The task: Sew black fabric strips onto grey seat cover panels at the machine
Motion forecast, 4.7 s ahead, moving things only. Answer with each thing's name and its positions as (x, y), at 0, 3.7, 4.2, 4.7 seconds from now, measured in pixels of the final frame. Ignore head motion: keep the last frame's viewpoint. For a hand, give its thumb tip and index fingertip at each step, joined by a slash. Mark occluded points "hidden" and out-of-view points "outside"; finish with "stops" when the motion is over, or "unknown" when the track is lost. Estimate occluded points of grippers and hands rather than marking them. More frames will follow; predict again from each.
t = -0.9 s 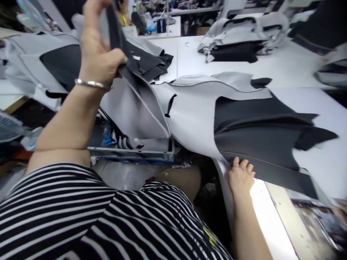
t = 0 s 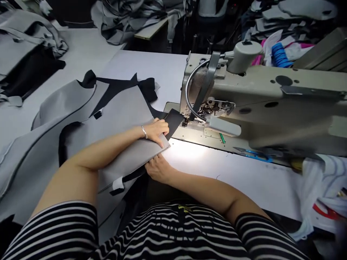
grey and black seat cover: (89, 141) (105, 168) (105, 172) (113, 176)
right hand: (149, 165)/(149, 164) (173, 173)/(172, 168) (179, 160)/(176, 156) (181, 155)/(180, 149)

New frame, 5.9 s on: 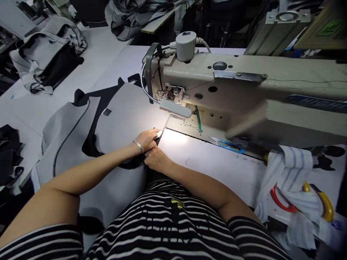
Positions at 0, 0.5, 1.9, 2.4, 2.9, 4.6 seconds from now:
grey and black seat cover: (103, 148) (104, 147) (109, 142) (108, 139) (111, 132) (113, 110)
left hand: (152, 140)/(157, 140) (157, 133)/(162, 130) unknown
right hand: (147, 157)/(148, 159) (154, 146)/(154, 148) (158, 136)/(158, 137) (154, 144)/(155, 143) (158, 134)/(160, 134) (145, 138)/(146, 132)

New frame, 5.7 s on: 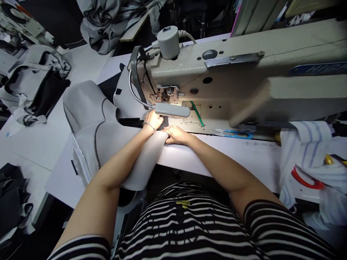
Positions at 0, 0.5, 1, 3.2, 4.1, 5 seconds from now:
left hand: (161, 118)/(160, 119) (162, 126)/(164, 123) (163, 126)/(165, 125) unknown
right hand: (166, 141)/(163, 141) (165, 141)/(161, 139) (166, 141)/(165, 140) (161, 133)/(158, 127) (160, 135)/(160, 136) (161, 138)/(161, 135)

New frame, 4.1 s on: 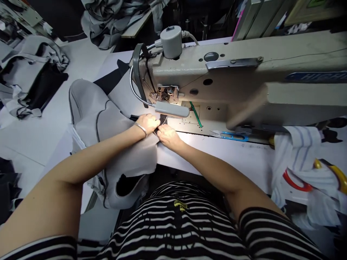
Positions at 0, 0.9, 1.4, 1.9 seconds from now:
left hand: (157, 123)/(157, 125) (155, 120)/(159, 120) (158, 122)/(164, 121) (157, 121)/(163, 121)

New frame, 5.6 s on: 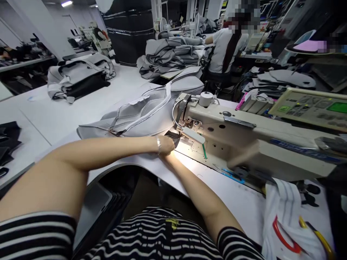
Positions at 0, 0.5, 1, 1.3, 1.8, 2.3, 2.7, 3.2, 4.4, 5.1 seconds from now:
grey and black seat cover: (138, 117) (140, 110) (135, 114) (137, 113) (148, 105) (146, 108) (146, 109) (145, 110) (140, 117) (137, 118)

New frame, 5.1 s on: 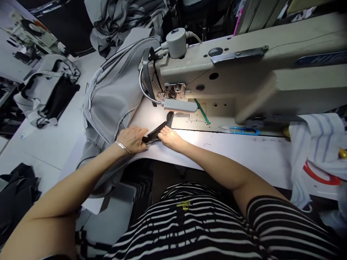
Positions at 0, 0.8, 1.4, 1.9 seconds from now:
left hand: (146, 141)/(146, 134) (167, 122)/(169, 119) (166, 120)/(165, 121) unknown

